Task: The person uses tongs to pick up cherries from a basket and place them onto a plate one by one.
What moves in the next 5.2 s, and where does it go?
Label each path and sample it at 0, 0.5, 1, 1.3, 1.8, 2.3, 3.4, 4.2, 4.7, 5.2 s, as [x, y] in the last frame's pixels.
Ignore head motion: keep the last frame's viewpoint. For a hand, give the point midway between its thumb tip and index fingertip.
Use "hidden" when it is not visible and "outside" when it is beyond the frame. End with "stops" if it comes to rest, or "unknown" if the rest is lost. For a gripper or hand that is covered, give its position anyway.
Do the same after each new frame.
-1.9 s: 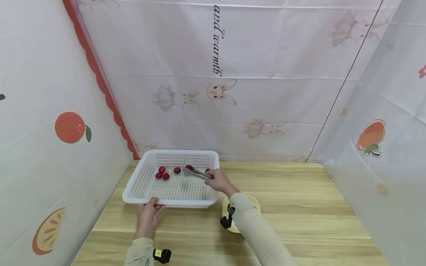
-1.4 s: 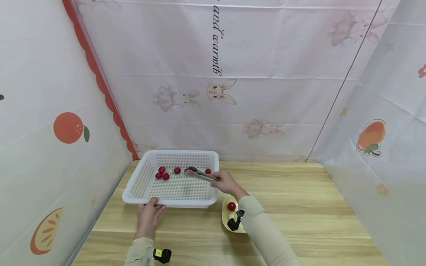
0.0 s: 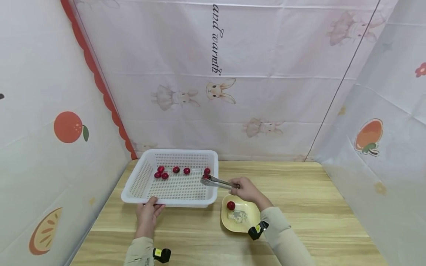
metal tongs: [219, 183] [229, 188] [236, 192] [241, 195] [248, 199] [255, 207] [253, 208] [249, 197] [239, 188] [233, 176]
red cherry: [206, 177] [215, 182] [221, 186] [226, 188] [233, 193] [240, 200] [240, 204] stops
right hand: [225, 188] [234, 193] [241, 198] [246, 200] [254, 205] [261, 212] [261, 214] [253, 203] [245, 192] [238, 182]

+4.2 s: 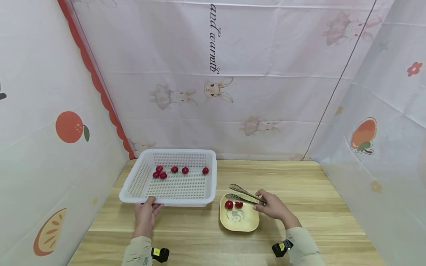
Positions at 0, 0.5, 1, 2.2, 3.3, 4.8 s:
metal tongs: [247, 197] [238, 187] [231, 175] [211, 167] [192, 167] [189, 173]
right hand: [251, 202] [243, 192] [236, 181] [216, 174] [197, 176] [193, 182]

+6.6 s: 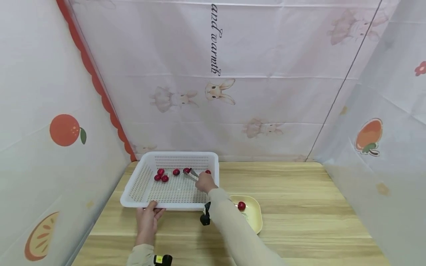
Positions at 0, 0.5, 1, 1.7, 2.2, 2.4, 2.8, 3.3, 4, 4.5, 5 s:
metal tongs: [193, 176] [191, 175] [192, 175] [196, 177] [200, 177] [203, 178] [207, 182] [216, 187] [227, 195] [227, 195] [224, 185]
red cherry: [186, 171] [183, 169] [182, 169] [184, 169] [186, 169] [188, 170] [192, 173] [200, 179] [186, 176] stops
right hand: [197, 184] [197, 183] [197, 184] [201, 185] [205, 185] [207, 185] [212, 189] [223, 194] [233, 202] [234, 202] [230, 193]

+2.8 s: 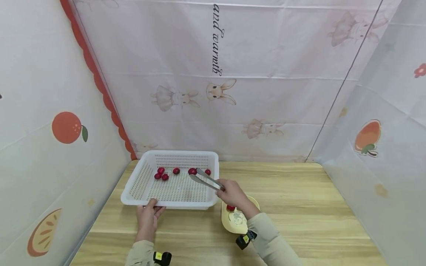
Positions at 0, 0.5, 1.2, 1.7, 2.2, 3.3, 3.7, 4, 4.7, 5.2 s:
metal tongs: [207, 180] [216, 185] [227, 194] [226, 194] [223, 184] [201, 169] [195, 170] [193, 171] [192, 175] [191, 178]
red cherry: [192, 171] [200, 177] [186, 175] stops
right hand: [212, 187] [223, 193] [233, 201] [234, 200] [229, 192] [207, 178] [201, 179] [198, 179] [196, 183] [195, 186]

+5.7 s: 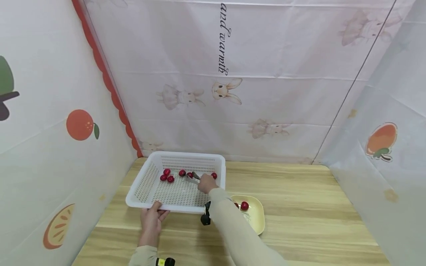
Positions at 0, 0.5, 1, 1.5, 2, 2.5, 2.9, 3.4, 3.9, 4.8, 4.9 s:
metal tongs: [195, 178] [195, 178] [194, 177] [195, 177] [194, 176] [192, 177] [193, 175] [194, 175] [195, 175] [205, 180] [206, 181]
right hand: [198, 187] [199, 185] [196, 184] [198, 184] [198, 183] [196, 184] [199, 183] [200, 184] [200, 182] [210, 187] [212, 188]

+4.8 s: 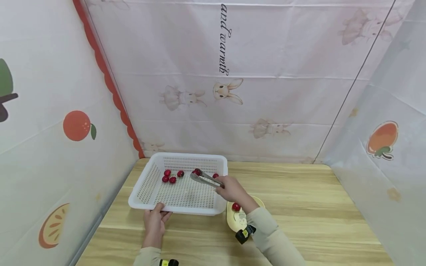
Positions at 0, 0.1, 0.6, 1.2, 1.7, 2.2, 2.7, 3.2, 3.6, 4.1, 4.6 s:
metal tongs: [207, 180] [209, 181] [217, 185] [230, 191] [241, 198] [249, 208] [254, 214] [253, 219] [253, 220] [253, 217] [252, 208]
red cherry: [197, 172] [199, 173] [205, 177] [216, 182] [225, 189] [233, 199] [238, 206] [238, 211] [238, 216] stops
right hand: [212, 186] [214, 187] [223, 191] [237, 196] [247, 205] [254, 215] [260, 221] [259, 224] [259, 224] [258, 222] [260, 213]

